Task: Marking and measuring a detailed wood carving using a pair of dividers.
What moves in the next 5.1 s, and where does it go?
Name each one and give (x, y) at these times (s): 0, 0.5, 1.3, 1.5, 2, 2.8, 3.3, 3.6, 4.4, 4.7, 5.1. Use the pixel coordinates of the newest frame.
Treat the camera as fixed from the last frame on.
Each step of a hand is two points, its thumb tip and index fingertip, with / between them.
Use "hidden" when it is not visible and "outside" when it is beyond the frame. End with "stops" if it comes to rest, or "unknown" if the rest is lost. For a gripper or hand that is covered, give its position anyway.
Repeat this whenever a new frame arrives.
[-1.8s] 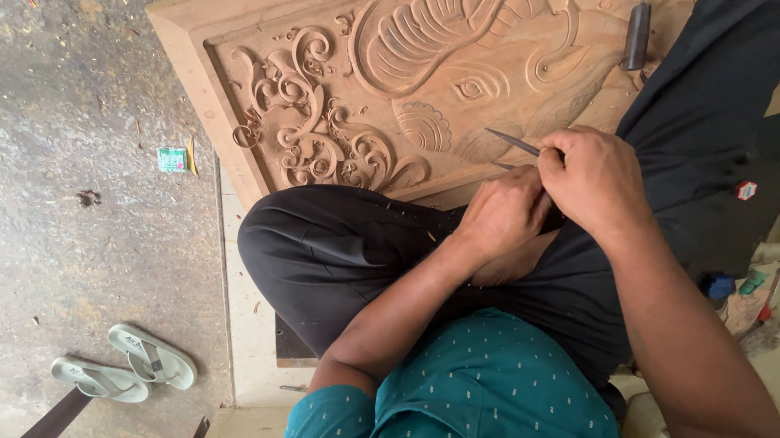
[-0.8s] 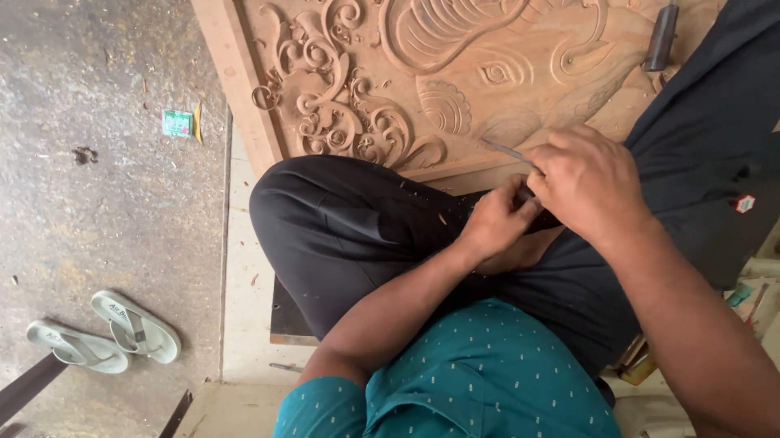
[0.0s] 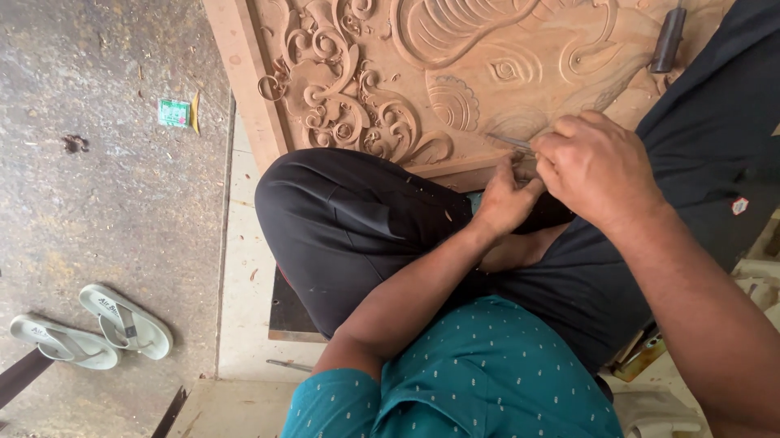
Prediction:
metal dividers: (522, 147) (542, 143) (562, 143) (564, 150) (568, 166) (566, 179) (566, 186) (567, 184) (556, 143) (554, 148) (554, 149)
left hand: (542, 181)/(518, 154) (546, 175)/(523, 157) (527, 161)/(529, 163) (525, 160)/(528, 164) (524, 162)/(526, 165) (520, 163)/(527, 164) (519, 162)/(524, 160) (522, 164)/(525, 159) (578, 197)/(569, 172) (580, 200)/(574, 178) (581, 198)/(574, 178)
right hand: (543, 157)/(542, 146) (568, 143)/(568, 135) (589, 150)/(582, 138) (592, 153)/(585, 141) (592, 166)/(590, 153) (586, 178)/(586, 166) (583, 185)/(584, 174) (588, 183)/(588, 172) (581, 153)/(574, 141) (581, 154)/(573, 140) (573, 154)/(573, 143)

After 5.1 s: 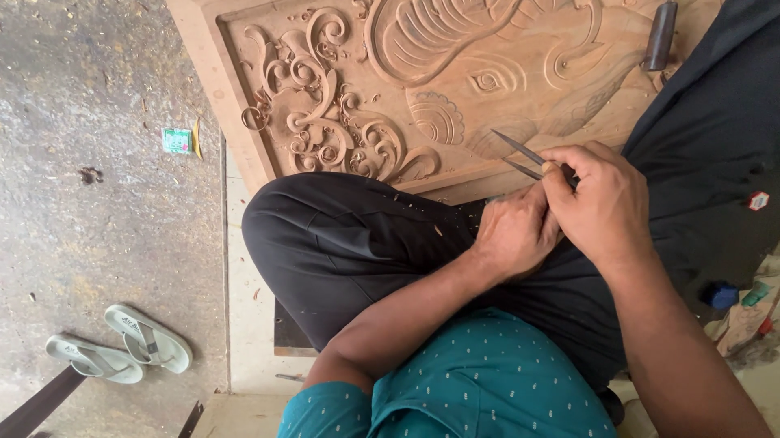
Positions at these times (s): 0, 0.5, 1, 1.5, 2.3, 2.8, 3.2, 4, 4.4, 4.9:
metal dividers: (531, 161) (529, 161) (519, 165) (512, 162) (512, 160) (513, 161) (508, 160) (516, 160) (531, 166) (512, 162)
left hand: (564, 208)/(556, 188) (556, 201)/(568, 209) (548, 191)/(567, 201) (545, 187)/(567, 189) (547, 188)/(561, 202) (548, 187)/(557, 203) (545, 202)/(542, 196) (547, 204)/(538, 193) (523, 170)/(530, 167) (517, 164)/(527, 168)
right hand: (548, 165)/(548, 155) (542, 171)/(545, 157) (531, 179)/(531, 162) (523, 175)/(524, 165) (521, 173)/(522, 158) (522, 172)/(524, 157) (523, 166)/(527, 160) (526, 172)/(525, 155) (544, 182)/(545, 166) (524, 180)/(522, 166)

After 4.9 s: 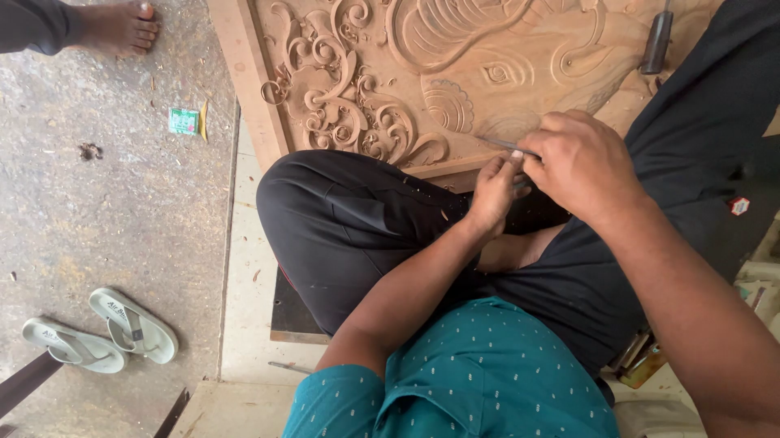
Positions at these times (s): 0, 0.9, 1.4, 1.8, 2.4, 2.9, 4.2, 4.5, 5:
metal dividers: (514, 148) (546, 138) (558, 145) (561, 159) (561, 177) (559, 184) hidden hidden hidden
left hand: (517, 154)/(526, 159) (524, 152)/(526, 162) (529, 157)/(526, 168) (528, 159)/(523, 169) (527, 164)/(521, 169) (530, 166)/(526, 166) (518, 185)/(511, 196) (518, 184)/(512, 195) (579, 266)/(567, 258)
right hand: (530, 160)/(528, 146) (567, 132)/(567, 123) (584, 146)/(582, 133) (587, 155)/(586, 140) (584, 174)/(586, 161) (582, 185)/(583, 173) (655, 249)/(648, 243) (641, 236)/(632, 228) (580, 162)/(569, 146)

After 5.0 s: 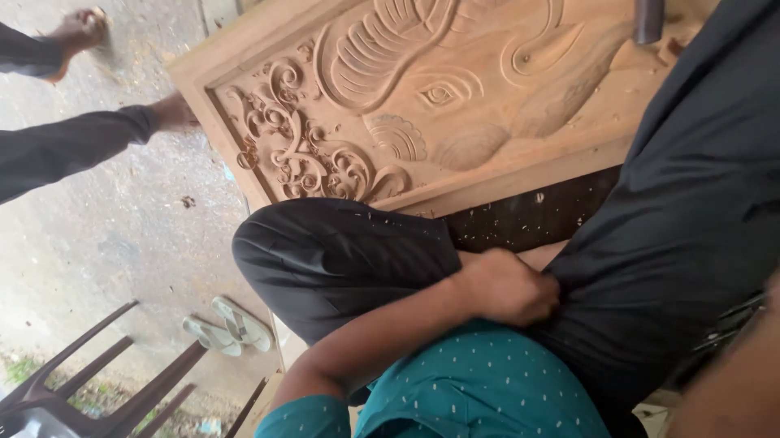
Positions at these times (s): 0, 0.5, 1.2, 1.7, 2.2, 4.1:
small red and white container: outside outside outside outside outside (484, 241)
left hand: (552, 307)/(543, 296) (567, 374)/(561, 355) (571, 382)/(555, 355) (480, 339)/(476, 328) (510, 336)/(504, 329) unknown
right hand: (571, 176)/(556, 158) outside outside (599, 385)/(574, 360) outside/(772, 410) (480, 245)/(472, 228)

